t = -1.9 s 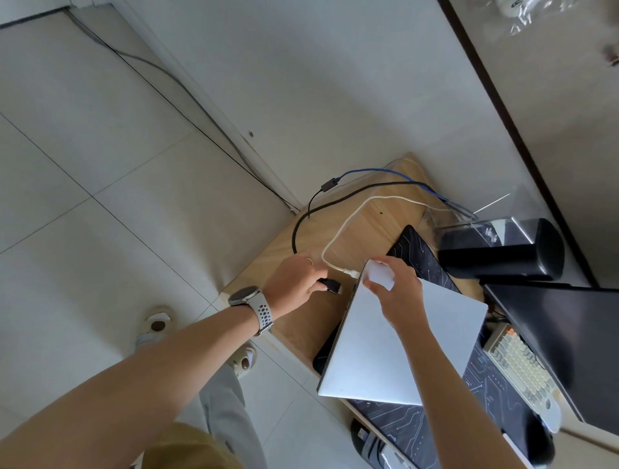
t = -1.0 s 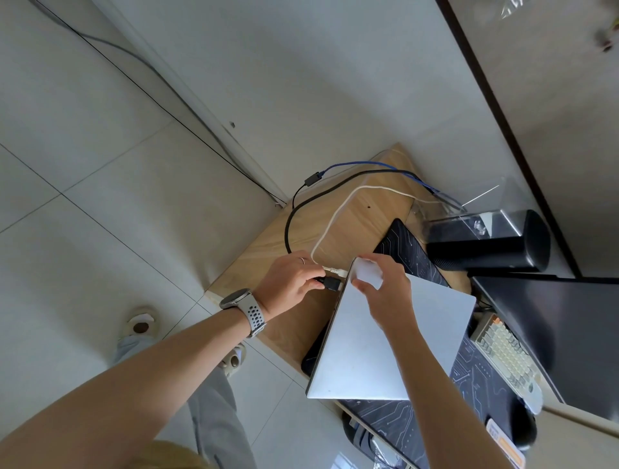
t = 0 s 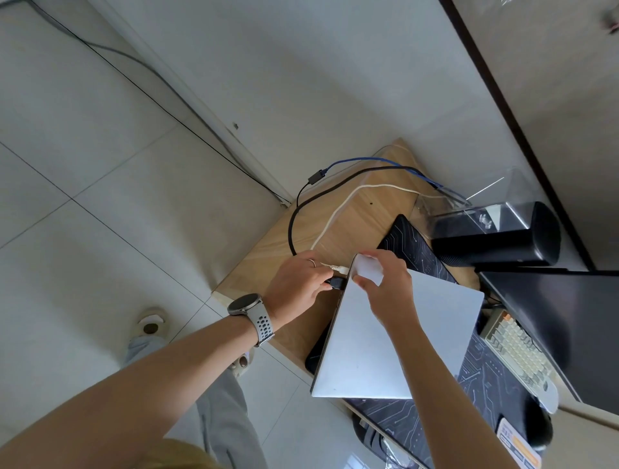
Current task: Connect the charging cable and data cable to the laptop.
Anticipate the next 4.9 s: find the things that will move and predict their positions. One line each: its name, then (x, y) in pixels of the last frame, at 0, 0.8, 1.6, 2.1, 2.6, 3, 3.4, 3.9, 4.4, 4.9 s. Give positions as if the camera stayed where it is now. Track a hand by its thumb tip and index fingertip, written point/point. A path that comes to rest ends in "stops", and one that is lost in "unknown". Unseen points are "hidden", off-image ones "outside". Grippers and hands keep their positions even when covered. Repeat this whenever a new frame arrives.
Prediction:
thick black cable: (319, 194) (334, 191) stops
blue cable with grey adapter: (340, 161) (340, 161) (340, 161) (350, 177) (341, 187) (359, 167) (378, 152) (362, 131) (384, 104) (399, 117)
left hand: (329, 285)/(320, 286) (298, 199)/(276, 173) (351, 135)/(345, 141) (352, 162)/(359, 156) (348, 164)/(352, 166) (373, 141)/(377, 140) (403, 106)/(407, 111) (423, 71)/(426, 82) (335, 79)/(333, 85) (387, 98)/(397, 72)
right hand: (356, 276)/(359, 254) (381, 251)/(404, 220) (426, 190)/(439, 169) (420, 175)/(429, 162) (421, 198)/(426, 183) (396, 159)/(395, 147) (369, 118)/(370, 124) (376, 97)/(372, 86) (434, 73)/(429, 66) (412, 146)/(422, 120)

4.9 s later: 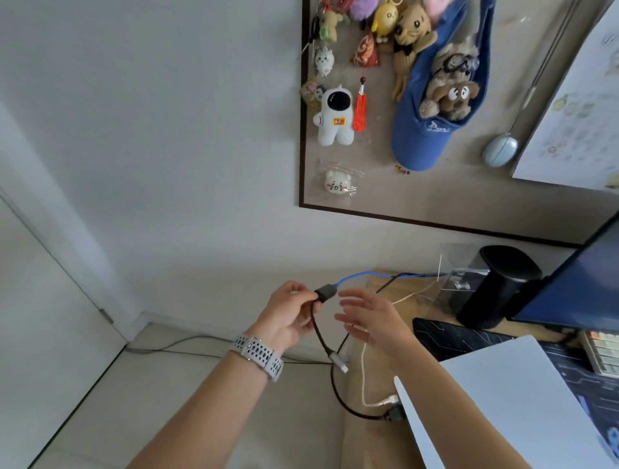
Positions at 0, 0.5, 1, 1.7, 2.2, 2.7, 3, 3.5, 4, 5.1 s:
blue cable with grey adapter: (344, 279) (367, 276) (357, 273) (404, 283) (391, 331) (364, 362) (351, 354) (348, 353) (346, 356) (349, 358)
left hand: (315, 300)/(308, 292) (345, 285)/(347, 281) (361, 279)/(369, 277) (400, 294)/(410, 301) (415, 377)/(422, 407) (388, 441)/outside (384, 424)/(390, 451) (386, 428)/(387, 451) (383, 425)/(387, 452) (395, 422)/(394, 422)
right hand: (342, 309)/(337, 296) (383, 283)/(384, 264) (348, 271)/(354, 262) (402, 295)/(403, 289) (468, 377)/(454, 385) (492, 446)/(476, 449) (448, 431)/(431, 429) (415, 406)/(405, 379) (407, 412)/(402, 375) (406, 413)/(399, 377)

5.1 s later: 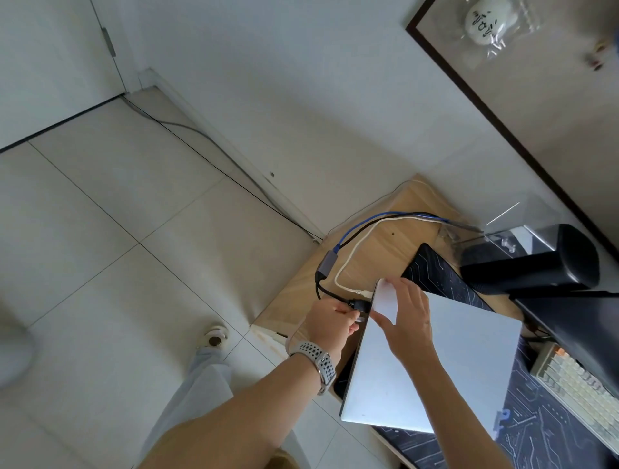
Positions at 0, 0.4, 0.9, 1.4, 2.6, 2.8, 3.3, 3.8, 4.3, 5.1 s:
thin white cable: (368, 206) (368, 206) (368, 206) (368, 206) (368, 206) (368, 206) (377, 200) (386, 194) (395, 188) (389, 172)
left hand: (356, 311)/(357, 311) (353, 310)/(356, 314) (354, 311)/(345, 295) (352, 316)/(345, 291) (393, 185)/(369, 182) (385, 185)/(368, 178) (327, 106)/(320, 93) (348, 113)/(346, 100) (371, 124)/(375, 113) (372, 138)/(375, 132)
right hand: (370, 311)/(385, 281) (369, 311)/(385, 282) (369, 311)/(385, 281) (365, 309)/(383, 281) (517, 281)/(553, 251) (498, 258)/(530, 232) (393, 174)/(418, 154) (386, 167)/(383, 179) (387, 172)/(389, 174) (402, 157)/(398, 155)

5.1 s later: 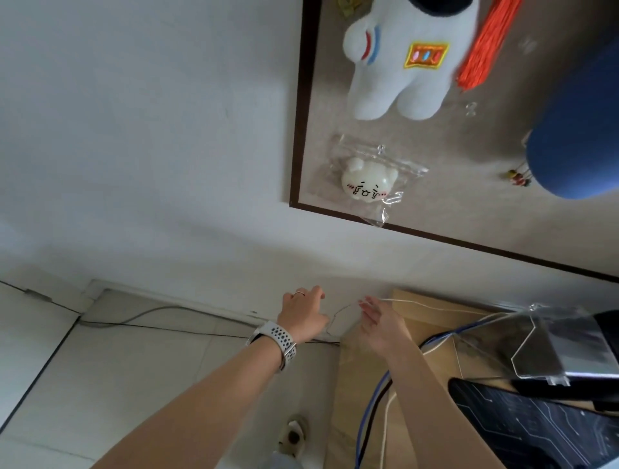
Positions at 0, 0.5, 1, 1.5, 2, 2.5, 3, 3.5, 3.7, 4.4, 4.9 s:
thin white cable: (363, 302) (382, 288) (364, 311) (414, 456) outside outside outside outside outside outside outside
left hand: (323, 317)/(322, 296) (342, 320)/(346, 336) (368, 290)/(378, 306) (425, 455)/outside outside outside outside outside outside outside outside
right hand: (367, 300)/(361, 297) (391, 282)/(378, 272) (349, 379)/(332, 388) (394, 459)/outside outside outside outside outside outside outside outside

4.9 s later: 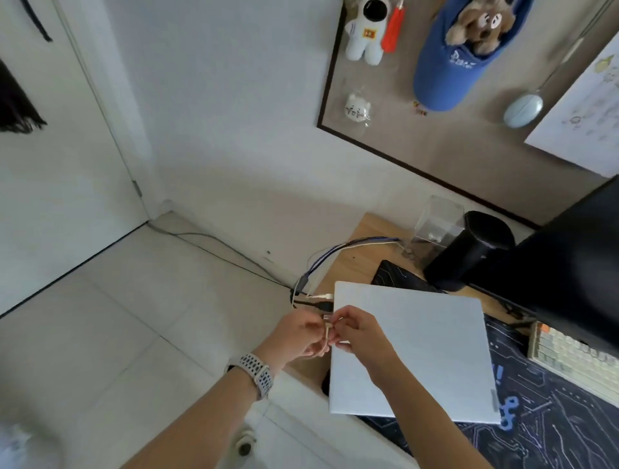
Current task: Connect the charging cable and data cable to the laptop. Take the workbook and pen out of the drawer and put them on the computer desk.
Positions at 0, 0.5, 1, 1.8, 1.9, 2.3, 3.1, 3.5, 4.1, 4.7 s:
thin white cable: (324, 338) (307, 339) (279, 326) (279, 322) (280, 323) (283, 324) (283, 329) (282, 329) (312, 350) (312, 350)
left hand: (323, 327)/(326, 339) (318, 316)/(315, 327) (316, 329)/(317, 338) (322, 323)/(325, 333) (323, 324)/(327, 332) (327, 324)/(331, 328) (326, 324)/(329, 341) (326, 322)/(322, 343) (344, 286)/(332, 295) (609, 308)/(616, 292)
right hand: (340, 333)/(330, 327) (328, 319)/(320, 316) (338, 299)/(335, 295) (339, 299)/(344, 284) (339, 299)/(344, 284) (341, 298)/(344, 282) (342, 298)/(342, 281) (341, 297)/(343, 281) (396, 302)/(406, 277) outside

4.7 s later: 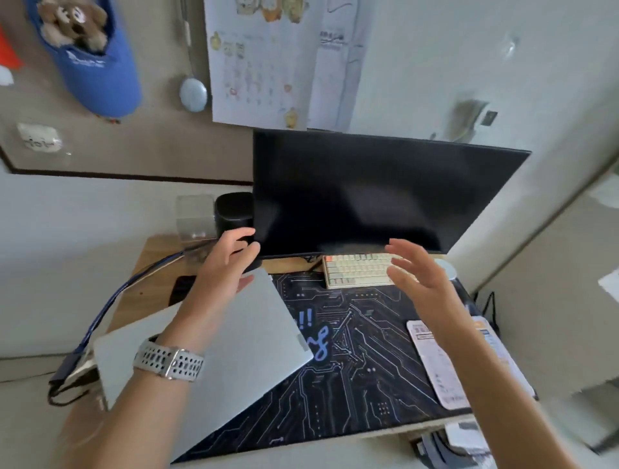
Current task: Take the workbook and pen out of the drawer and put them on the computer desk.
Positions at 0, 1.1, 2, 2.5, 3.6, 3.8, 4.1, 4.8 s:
left hand: (256, 243)/(257, 227) (405, 240)/(382, 202) (347, 459)/(278, 436) outside outside outside outside/(154, 465) outside
right hand: (388, 265)/(386, 241) (509, 262)/(529, 229) (452, 380)/(434, 323) outside/(264, 455) outside outside outside/(210, 449) outside/(209, 466)

